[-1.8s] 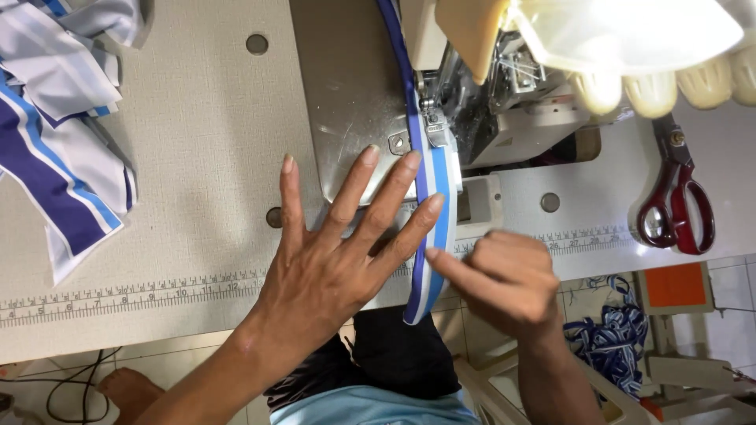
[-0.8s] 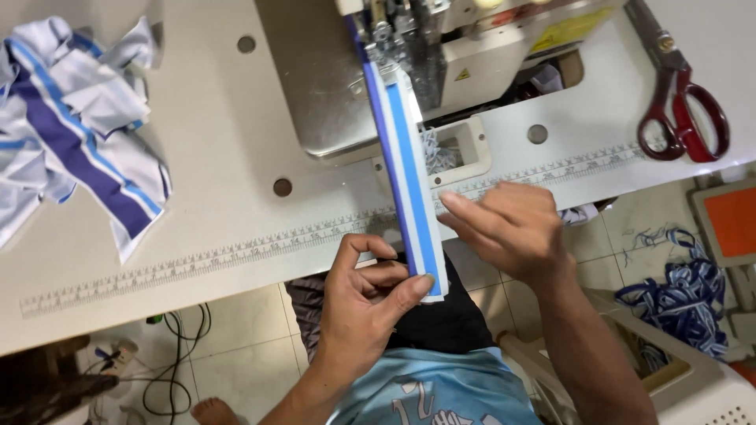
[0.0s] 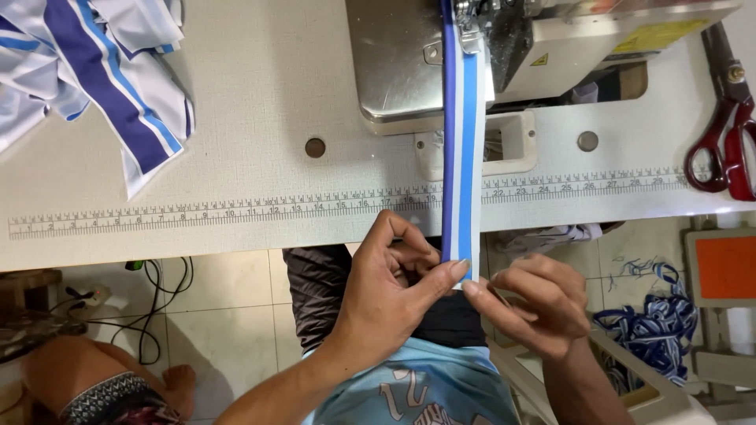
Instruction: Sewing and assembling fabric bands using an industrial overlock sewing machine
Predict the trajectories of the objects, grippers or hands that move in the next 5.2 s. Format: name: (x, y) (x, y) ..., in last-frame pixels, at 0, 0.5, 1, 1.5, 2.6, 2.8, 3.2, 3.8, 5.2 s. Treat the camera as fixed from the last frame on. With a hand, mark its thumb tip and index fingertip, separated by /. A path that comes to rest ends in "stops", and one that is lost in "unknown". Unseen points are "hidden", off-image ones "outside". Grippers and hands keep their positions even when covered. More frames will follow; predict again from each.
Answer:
purple, white and blue striped fabric band: (462, 153) (469, 148) (463, 100) (459, 64) outside stops
purple, white and blue striped fabric band: (106, 83) (106, 83) (106, 83) (106, 83) (222, 182) (255, 246) (239, 307) (389, 312) (335, 354)
white fabric strip: hidden hidden hidden hidden hidden hidden (345, 356) (415, 350) (415, 350)
left hand: (463, 267)/(422, 254) (441, 200)/(459, 166) (408, 122)/(459, 92) (429, 108)/(444, 94) (289, 303)/(314, 286) (344, 336)/(372, 322) (107, 291)/(120, 321) (370, 290)/(381, 314) outside/(290, 382)
right hand: (478, 272)/(473, 284) (477, 280)/(483, 293) (460, 194)/(469, 194) (477, 91)/(470, 94) (420, 314)/(444, 290) (402, 333)/(398, 295) (462, 348)/(462, 360) (442, 355)/(422, 263) (390, 360)/(356, 286)

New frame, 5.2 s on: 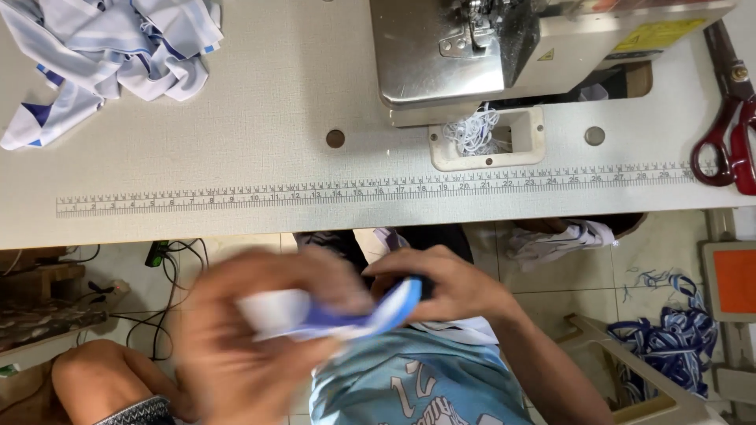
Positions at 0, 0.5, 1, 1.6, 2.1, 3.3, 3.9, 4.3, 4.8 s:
purple, white and blue striped fabric band: (354, 316) (339, 273) (398, 241) (411, 249) (443, 292) (468, 169) (480, 156) (466, 155) (463, 235)
left hand: (341, 369)/(320, 319) (291, 320)/(308, 279) (380, 241)/(402, 226) (406, 268)/(363, 210) (448, 314)/(444, 291) (461, 70)/(468, 36) (467, 54)/outside (353, 142)/(308, 88) (417, 286)/(412, 273)
right hand: (404, 333)/(372, 267) (409, 264)/(425, 269) (384, 287)/(393, 296) (440, 261)/(440, 260) (442, 301)/(470, 242) (468, 180)/(515, 145) (480, 158)/(524, 142) (524, 251)/(529, 228) (428, 358)/(426, 344)

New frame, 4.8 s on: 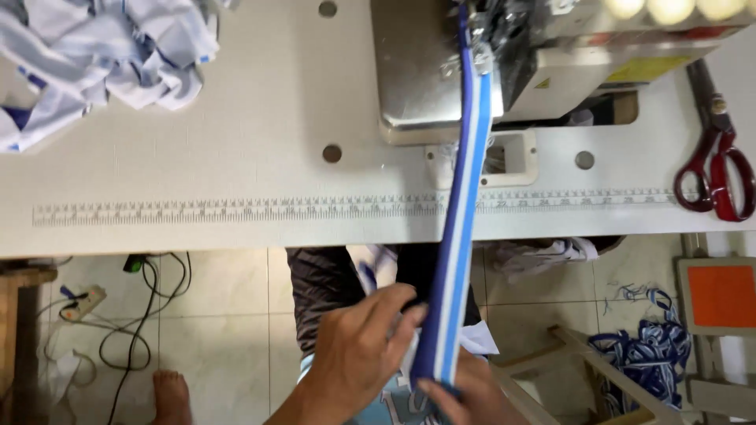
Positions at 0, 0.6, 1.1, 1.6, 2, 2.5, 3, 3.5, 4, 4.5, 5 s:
purple, white and blue striped fabric band: (455, 248) (468, 270) (477, 240) (472, 200) (470, 172) (474, 159) (453, 191) (439, 248) (466, 246) (477, 228) (459, 231)
left hand: (410, 301)/(406, 288) (458, 394)/(426, 389) (442, 242)/(464, 215) (398, 120)/(488, 111) (403, 127)/(492, 111) (379, 213)/(411, 188) (355, 312)/(364, 300) (444, 346)/(416, 338) (454, 400)/(424, 388) (488, 307)/(448, 214) (460, 316)/(438, 257)
right hand: (418, 373)/(416, 358) (487, 381)/(494, 372) outside/(464, 358) (459, 322)/(453, 306) (471, 220)/(462, 216) (488, 116)/(480, 113) (418, 277)/(431, 237) (425, 395)/(442, 403) (464, 412)/(461, 382) (476, 371)/(469, 366) (452, 385)/(453, 380)

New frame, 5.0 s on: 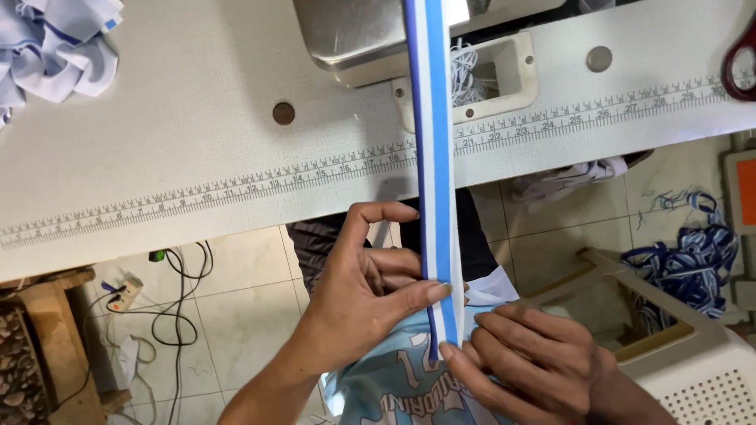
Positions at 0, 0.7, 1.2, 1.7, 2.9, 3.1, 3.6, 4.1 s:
purple, white and blue striped fabric band: (436, 189) (440, 176) (444, 118) (458, 134) (449, 121) (441, 78) (435, 60) (437, 96)
left hand: (444, 289)/(415, 222) (332, 42)/(419, 9) (379, 53)/(420, 20) (475, 281)/(436, 241) (403, 54)/(432, 24) (395, 58)/(428, 22) (445, 165)/(401, 124) (441, 214)/(415, 173)
right hand: (445, 361)/(444, 357) (463, 340)/(459, 336) (459, 234)/(453, 240) (474, 185)/(468, 195) (460, 208)/(454, 214) (455, 138)/(442, 144) (454, 59)/(431, 60) (482, 167)/(493, 160)

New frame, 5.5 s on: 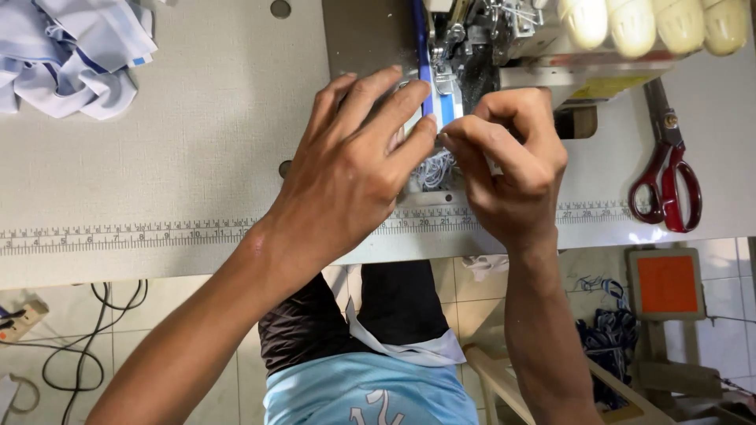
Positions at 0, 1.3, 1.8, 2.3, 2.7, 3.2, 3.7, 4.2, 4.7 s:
purple, white and blue striped fabric band: hidden hidden (401, 365) (359, 364) (383, 338) (208, 403) (386, 341) (415, 354) (416, 327)
right hand: (447, 125)/(450, 125) (478, 279)/(480, 273) outside/(420, 301) (377, 358)/(382, 321) (420, 332)/(418, 328) (358, 369)/(366, 358) (409, 376)/(435, 373) (437, 347)/(433, 338) (442, 356)/(447, 323)

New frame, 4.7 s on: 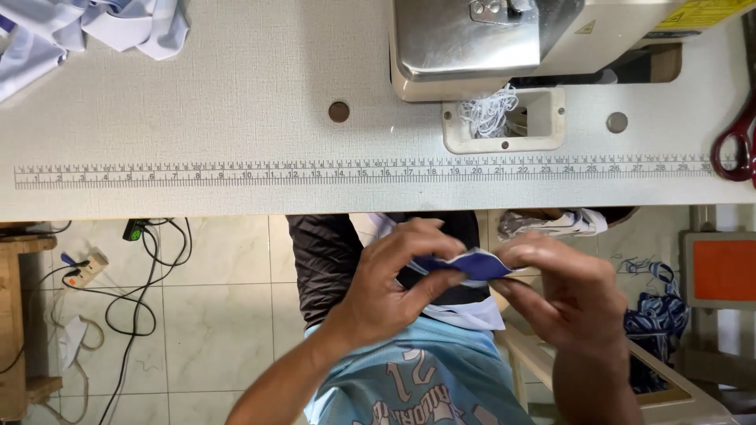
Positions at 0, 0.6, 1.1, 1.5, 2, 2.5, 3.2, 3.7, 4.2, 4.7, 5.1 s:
purple, white and blue striped fabric band: (467, 267) (479, 308) (438, 253) (424, 242) (454, 229) (481, 202) (487, 147) (502, 131) (498, 125) (473, 152) (443, 207)
left hand: (470, 291)/(469, 268) (484, 340)/(475, 314) (457, 305)/(461, 296) (409, 218)/(420, 216) (468, 182)/(436, 207) (527, 130)/(502, 156) (497, 34)/outside (497, 1)/outside (380, 147)/(343, 80) (357, 287)/(353, 268) (382, 294)/(382, 275)
right hand: (491, 300)/(502, 262) (467, 329)/(509, 241) (412, 342)/(501, 234) (439, 296)/(511, 215) (452, 287)/(522, 215) (477, 254)/(545, 197) (483, 180)/(540, 144) (500, 157)/(561, 123) (499, 135)/(564, 107) (528, 242)/(528, 234) (412, 309)/(406, 307)

